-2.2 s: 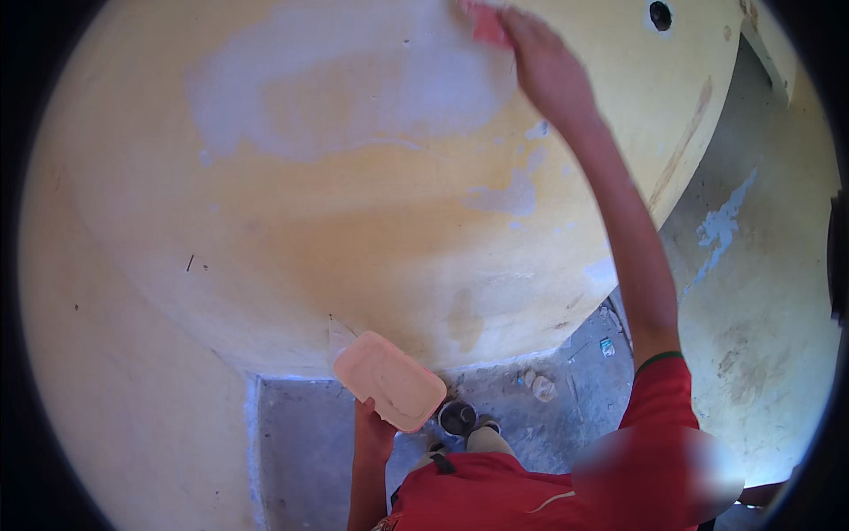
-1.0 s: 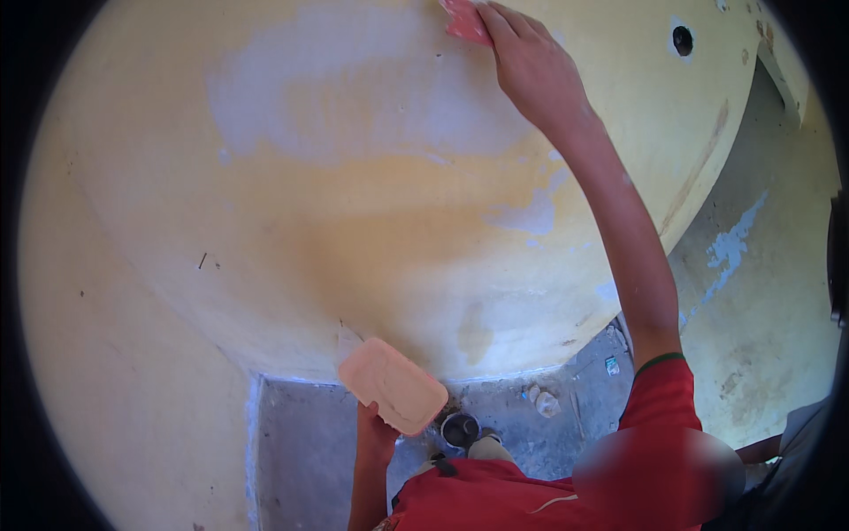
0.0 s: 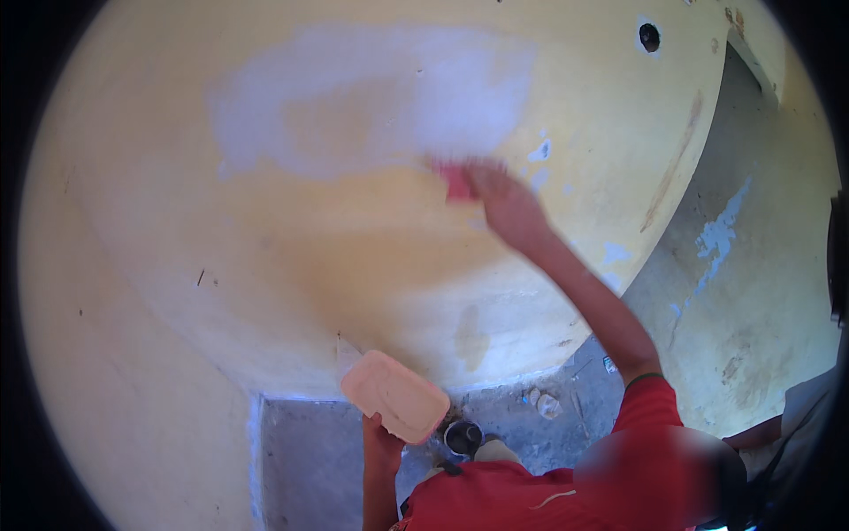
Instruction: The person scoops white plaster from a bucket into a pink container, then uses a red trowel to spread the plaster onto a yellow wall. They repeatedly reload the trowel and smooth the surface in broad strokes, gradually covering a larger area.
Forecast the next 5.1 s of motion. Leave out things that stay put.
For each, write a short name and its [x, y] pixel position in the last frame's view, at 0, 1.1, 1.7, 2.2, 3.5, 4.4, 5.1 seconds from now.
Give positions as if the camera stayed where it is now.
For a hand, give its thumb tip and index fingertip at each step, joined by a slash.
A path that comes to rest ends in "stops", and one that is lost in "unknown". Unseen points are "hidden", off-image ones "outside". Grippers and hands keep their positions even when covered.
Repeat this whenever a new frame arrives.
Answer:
pink plastic container: [395, 397] [394, 395] [395, 394] [403, 394] [402, 388] [451, 372] [487, 375]
red plastic trowel: [462, 179] [447, 224] [490, 198] [486, 197] [516, 59] [491, 220] [534, 299]
left hand: [376, 414]/[382, 392] [378, 414]/[384, 394] [375, 411]/[384, 390] [388, 411]/[391, 389] [382, 407]/[380, 386] [445, 388]/[427, 370] [470, 396]/[462, 374]
right hand: [489, 189]/[471, 164] [469, 226]/[455, 205] [515, 206]/[500, 175] [510, 203]/[491, 179] [546, 98]/[528, 66] [503, 228]/[493, 204] [552, 292]/[537, 284]

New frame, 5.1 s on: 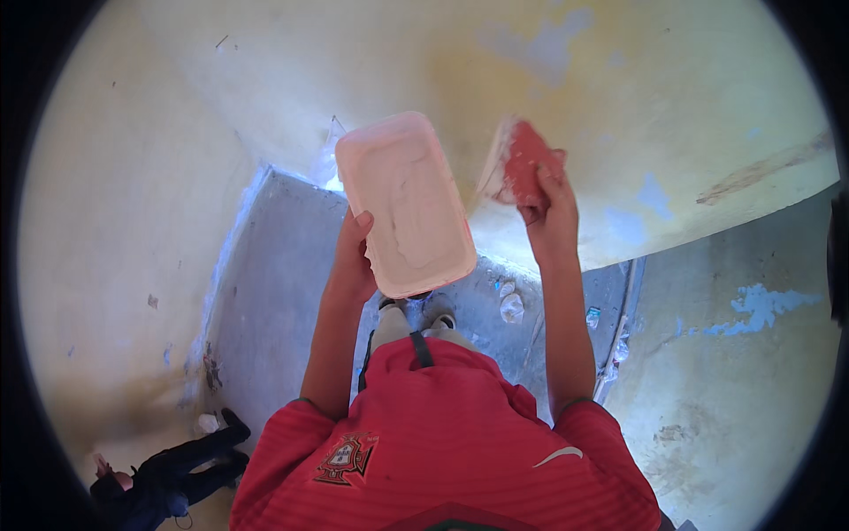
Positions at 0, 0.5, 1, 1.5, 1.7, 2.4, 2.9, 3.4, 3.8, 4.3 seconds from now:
pink plastic container: [406, 206] [403, 210] [351, 198] [354, 181] [362, 180] [367, 184] [383, 211] [395, 226] [394, 230] [392, 234]
red plastic trowel: [520, 163] [473, 231] [473, 131] [446, 139] [444, 163] [428, 254] outside outside [558, 35] [511, 73]
left hand: [361, 211]/[390, 193] [350, 204]/[385, 199] [306, 194]/[326, 173] [342, 171]/[336, 133] [355, 167]/[345, 134] [347, 173]/[337, 162] [359, 198]/[359, 180] [370, 213]/[372, 195] [370, 218]/[371, 200] [367, 225]/[367, 207]
right hand: [544, 167]/[537, 152] [450, 229]/[455, 193] [487, 151]/[499, 129] [468, 124]/[468, 98] [464, 145]/[463, 123] [444, 236]/[435, 229] outside [632, 20]/outside [586, 55]/[575, 14] [521, 90]/[525, 52]

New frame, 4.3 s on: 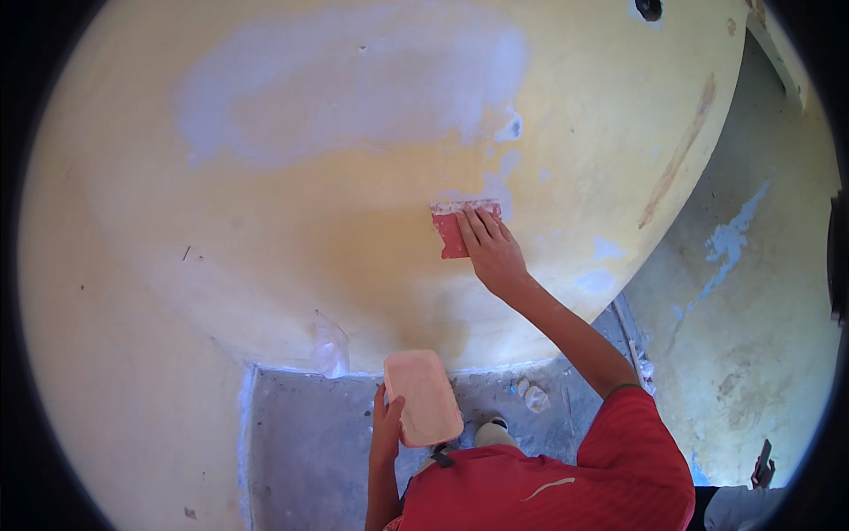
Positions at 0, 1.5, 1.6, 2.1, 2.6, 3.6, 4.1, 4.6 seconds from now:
pink plastic container: [422, 398] [415, 399] [417, 399] [417, 399] [409, 386] [409, 365] [422, 383] [414, 396]
red plastic trowel: [462, 227] [471, 167] [472, 208] [471, 181] [454, 170] [413, 370] [422, 378] [436, 379]
left hand: [399, 401]/[387, 385] [394, 398]/[384, 385] [396, 399]/[386, 385] [395, 399]/[385, 384] [386, 391]/[378, 375] [396, 389]/[387, 361] [406, 397]/[391, 376] [395, 411]/[380, 388]
right hand: [475, 237]/[466, 204] [492, 181]/[477, 148] [490, 218]/[477, 188] [489, 191]/[474, 157] [469, 182]/[455, 153] [420, 370]/[421, 350] [427, 371]/[430, 358] [444, 362]/[444, 362]

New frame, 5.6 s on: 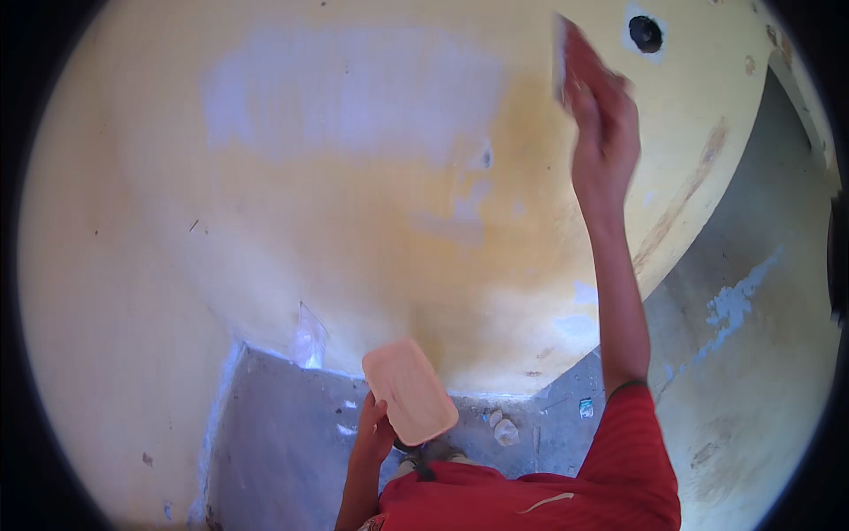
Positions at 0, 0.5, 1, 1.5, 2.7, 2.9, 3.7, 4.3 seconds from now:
pink plastic container: [410, 392] [389, 397] [402, 400] [403, 404] [409, 398] [413, 396] [403, 395] [414, 392]
red plastic trowel: [578, 66] [483, 216] [482, 168] [548, 107] [583, 130] [521, 256] [590, 136] [583, 133]
left hand: [382, 403]/[388, 381] [363, 405]/[372, 382] [375, 408]/[383, 387] [376, 412]/[383, 391] [376, 402]/[390, 389] [385, 400]/[398, 386] [372, 399]/[387, 388] [383, 394]/[397, 383]
right hand: [586, 95]/[588, 72] [497, 237]/[486, 202] [496, 190]/[484, 155] [568, 137]/[554, 96] [600, 162]/[590, 120] [537, 273]/[526, 244] [613, 167]/[603, 134] [601, 161]/[599, 124]

